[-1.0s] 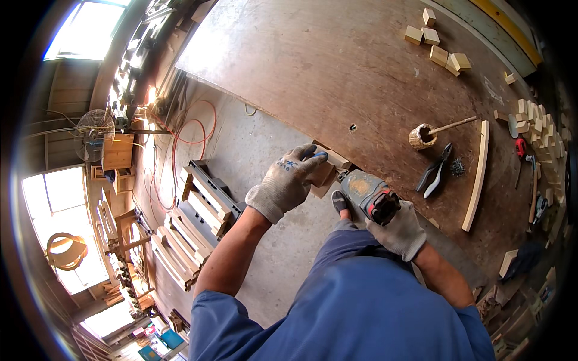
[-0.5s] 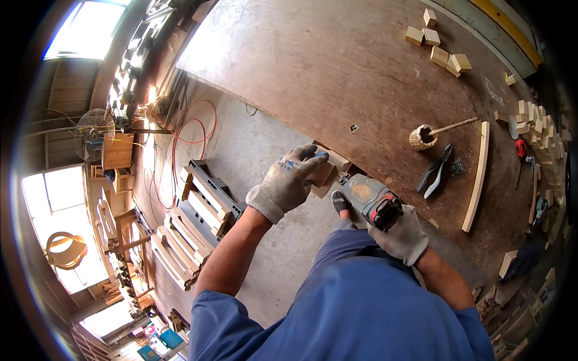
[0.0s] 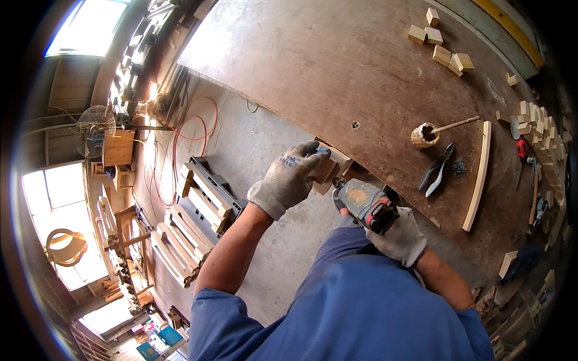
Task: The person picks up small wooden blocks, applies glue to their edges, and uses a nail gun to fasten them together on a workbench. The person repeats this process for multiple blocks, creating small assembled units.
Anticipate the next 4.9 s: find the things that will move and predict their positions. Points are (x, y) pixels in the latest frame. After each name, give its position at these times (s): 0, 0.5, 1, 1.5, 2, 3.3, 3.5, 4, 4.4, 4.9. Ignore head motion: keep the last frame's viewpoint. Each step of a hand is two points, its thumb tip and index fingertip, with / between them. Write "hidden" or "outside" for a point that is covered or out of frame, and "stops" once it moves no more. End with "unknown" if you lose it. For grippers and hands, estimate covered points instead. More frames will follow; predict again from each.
gray and red nail gun: (365, 203) (363, 204) (365, 205) (399, 204) (403, 205) (373, 193) (365, 188) (362, 185) (362, 186) (367, 193)
wooden block assembly: (328, 168) (328, 168) (328, 168) (327, 165) (328, 168) (316, 166) stops
left hand: (310, 176)/(328, 153) (310, 176)/(327, 153) (310, 176)/(328, 153) (322, 189)/(312, 141) (306, 184)/(318, 151) (309, 167)/(301, 139) stops
right hand: (366, 229)/(365, 216) (365, 230)/(362, 216) (366, 232)/(365, 218) (396, 231)/(394, 216) (402, 230)/(399, 220) (374, 219)/(375, 210) (368, 215)/(370, 206) (363, 211)/(366, 204) (363, 211)/(367, 206) (365, 219)/(369, 211)

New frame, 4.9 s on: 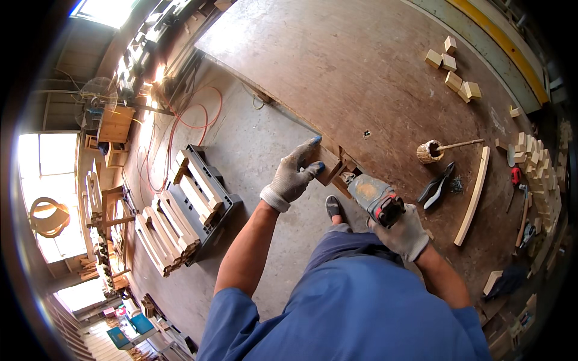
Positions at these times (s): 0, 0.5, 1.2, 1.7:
gray and red nail gun: (376, 197) (364, 204) (362, 202) (391, 211)
right hand: (371, 221)/(375, 213) (363, 229)/(365, 213) (360, 227)/(364, 210) (386, 238)/(390, 224)

